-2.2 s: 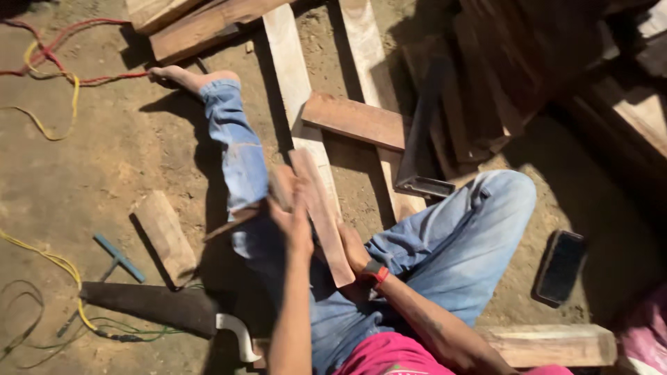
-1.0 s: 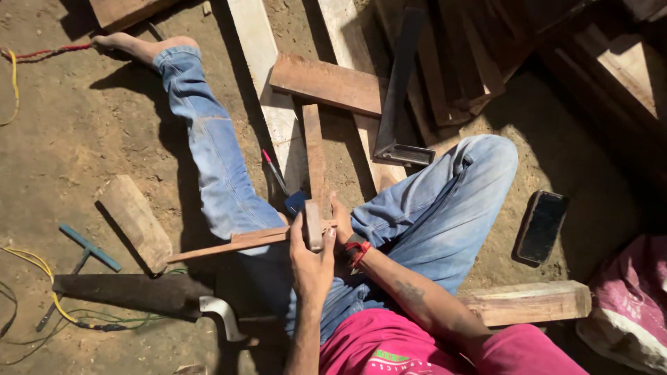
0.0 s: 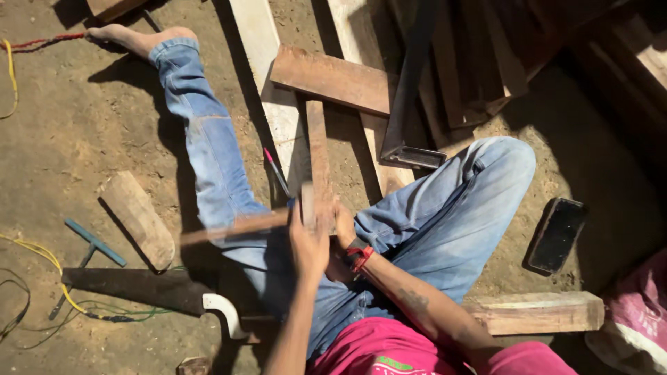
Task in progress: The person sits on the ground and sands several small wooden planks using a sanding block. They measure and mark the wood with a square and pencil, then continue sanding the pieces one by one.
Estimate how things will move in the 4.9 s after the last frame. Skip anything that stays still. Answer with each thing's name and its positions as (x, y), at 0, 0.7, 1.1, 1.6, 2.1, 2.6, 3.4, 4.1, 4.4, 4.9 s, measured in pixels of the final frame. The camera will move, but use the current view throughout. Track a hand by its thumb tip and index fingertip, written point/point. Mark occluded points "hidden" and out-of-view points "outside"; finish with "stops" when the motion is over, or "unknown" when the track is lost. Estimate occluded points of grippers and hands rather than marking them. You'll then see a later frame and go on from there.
wooden marking gauge: (293, 214) (290, 164) (296, 200) (293, 232) (272, 205) (261, 146) (270, 196) (274, 187) (269, 160) (273, 180)
short brown wooden plank: (320, 165) (322, 161) (323, 162) (322, 160) (309, 186) (313, 205) (314, 199) (318, 200) (319, 202) (315, 198)
left hand: (327, 206)/(307, 187) (326, 165)/(300, 139) (331, 196)/(304, 172) (325, 232)/(298, 210) (305, 201)/(282, 191) (295, 138)/(274, 129) (300, 170)/(275, 153) (303, 170)/(270, 153) (301, 160)/(273, 145) (304, 173)/(285, 158)
right hand: (332, 188)/(313, 194) (331, 183)/(312, 184) (332, 185)/(312, 191) (329, 188)/(312, 194) (322, 203)/(305, 202) (327, 217)/(307, 228) (326, 212)/(306, 218) (330, 214)/(312, 221) (329, 217)/(312, 226) (326, 209)/(307, 214)

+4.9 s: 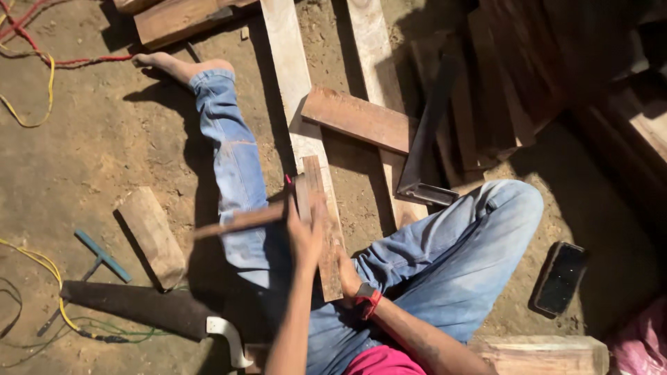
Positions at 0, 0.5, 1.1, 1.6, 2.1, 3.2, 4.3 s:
wooden marking gauge: (290, 206) (297, 227) (289, 219) (293, 214) (206, 196) (237, 250) (313, 233)
short brown wooden plank: (323, 227) (329, 210) (315, 194) (320, 199) (243, 169) (203, 179) (203, 179)
short pinkish wooden plank: (357, 120) (357, 120) (366, 119) (367, 117) (349, 107) (138, 182) (138, 182)
black metal try square: (423, 143) (423, 143) (443, 196) (446, 182) (485, 152) stops
left hand: (321, 202)/(303, 187) (338, 237)/(317, 221) (327, 228)/(292, 204) (332, 224)/(294, 198) (245, 187)/(223, 176) (266, 243)/(240, 236) (341, 235)/(319, 217)
right hand: (334, 239)/(315, 242) (340, 230)/(326, 231) (417, 153)/(413, 135) (425, 138)/(424, 110) (390, 132)/(388, 128) (623, 7)/outside (360, 211)/(346, 209)

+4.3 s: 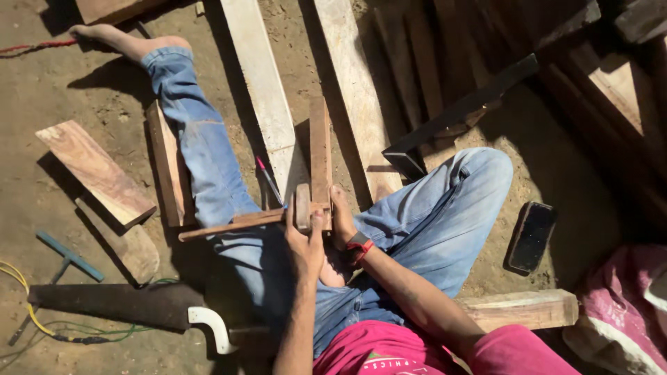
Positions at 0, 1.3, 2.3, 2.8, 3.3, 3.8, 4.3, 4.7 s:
wooden marking gauge: (290, 213) (276, 232) (292, 171) (293, 167) (291, 169) (292, 232) (293, 211) (246, 194)
short reddish-brown wooden plank: (320, 161) (344, 164) (319, 178) (318, 173) (318, 165) (317, 170) (316, 172) (312, 159)
left hand: (318, 212)/(295, 196) (305, 235)/(286, 213) (325, 176)/(309, 159) (324, 176)/(306, 159) (321, 169)/(295, 147) (325, 232)/(300, 216) (327, 208)/(305, 188) (287, 197)/(269, 184)
right hand: (338, 188)/(323, 188) (338, 196)/(330, 195) (329, 192)/(309, 195) (328, 187)/(308, 190) (327, 181)/(306, 183) (329, 185)/(310, 195) (328, 179)/(309, 184) (333, 176)/(312, 184)

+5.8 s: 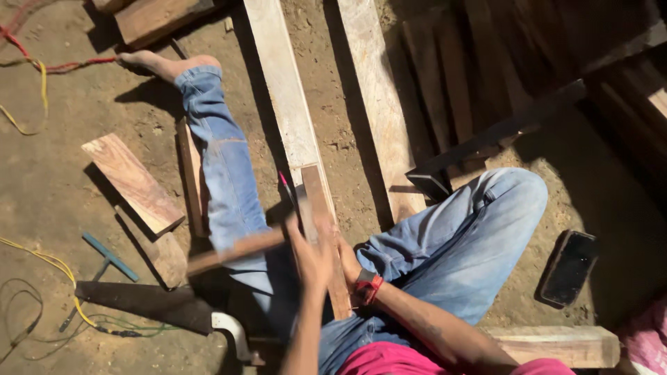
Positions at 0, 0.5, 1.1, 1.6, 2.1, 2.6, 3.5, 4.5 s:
wooden marking gauge: (292, 227) (291, 230) (280, 168) (285, 187) (278, 165) (236, 184) (304, 264) (307, 249)
short reddish-brown wooden plank: (329, 242) (328, 245) (324, 237) (328, 242) (323, 236) (303, 187) (336, 194) (338, 192)
left hand: (324, 218)/(297, 205) (322, 212)/(295, 195) (310, 163)/(286, 153) (316, 188)/(297, 171) (311, 160)/(286, 146) (256, 193)/(255, 172) (339, 269)/(313, 244) (340, 247)/(320, 224)
right hand: (332, 230)/(311, 236) (336, 232)/(315, 235) (334, 226)/(313, 241) (337, 231)/(315, 237) (334, 230)/(312, 239) (336, 155)/(334, 142) (348, 211)/(325, 220) (343, 214)/(323, 213)

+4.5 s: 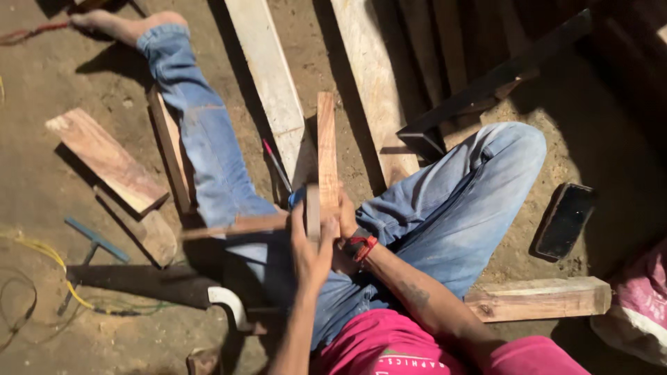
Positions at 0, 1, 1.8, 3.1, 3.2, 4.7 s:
wooden marking gauge: (298, 219) (303, 190) (308, 234) (270, 145) (273, 166) (280, 199)
short reddish-brown wooden plank: (328, 159) (331, 161) (332, 157) (319, 205) (319, 202) (318, 199)
left hand: (333, 214)/(310, 192) (336, 195)/(309, 166) (343, 238)/(316, 209) (303, 145)/(280, 125) (309, 166)/(279, 147) (312, 187)/(282, 169)
right hand: (335, 182)/(314, 182) (334, 177)/(316, 181) (338, 167)/(318, 175) (329, 208)/(309, 222) (330, 209)/(311, 219) (331, 204)/(312, 204)

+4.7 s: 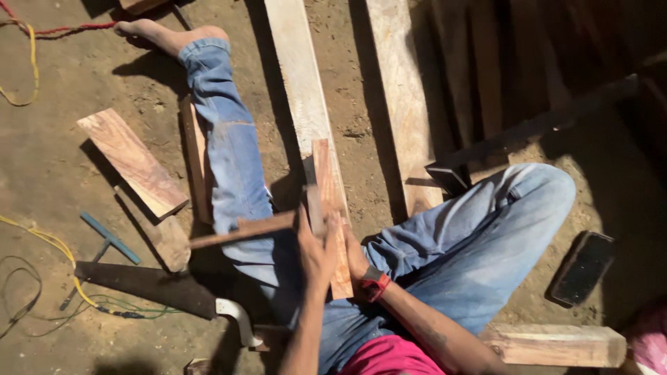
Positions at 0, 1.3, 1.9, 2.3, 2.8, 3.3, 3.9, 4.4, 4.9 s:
wooden marking gauge: (300, 217) (219, 206) (149, 169) (130, 163) (223, 193) (217, 196) (231, 198) (341, 220) (318, 201)
short reddish-brown wooden plank: (332, 217) (278, 203) (204, 180) (149, 137) (151, 156) stops
short tan wooden plank: hidden hidden hidden hidden hidden (377, 145) (359, 172) (390, 255) (366, 180)
left hand: (333, 208)/(305, 186) (260, 218)/(242, 198) (208, 164)/(133, 156) (174, 159)/(124, 159) (249, 191)/(213, 186) (245, 194)/(208, 188) (265, 197)/(225, 187) (330, 296)/(342, 200) (363, 226)/(331, 191)
right hand: (344, 223)/(325, 220) (317, 240)/(337, 221) (324, 229)/(325, 192) outside outside (439, 181)/(379, 175) (385, 208)/(369, 180) (422, 274)/(390, 219) (384, 195)/(352, 197)

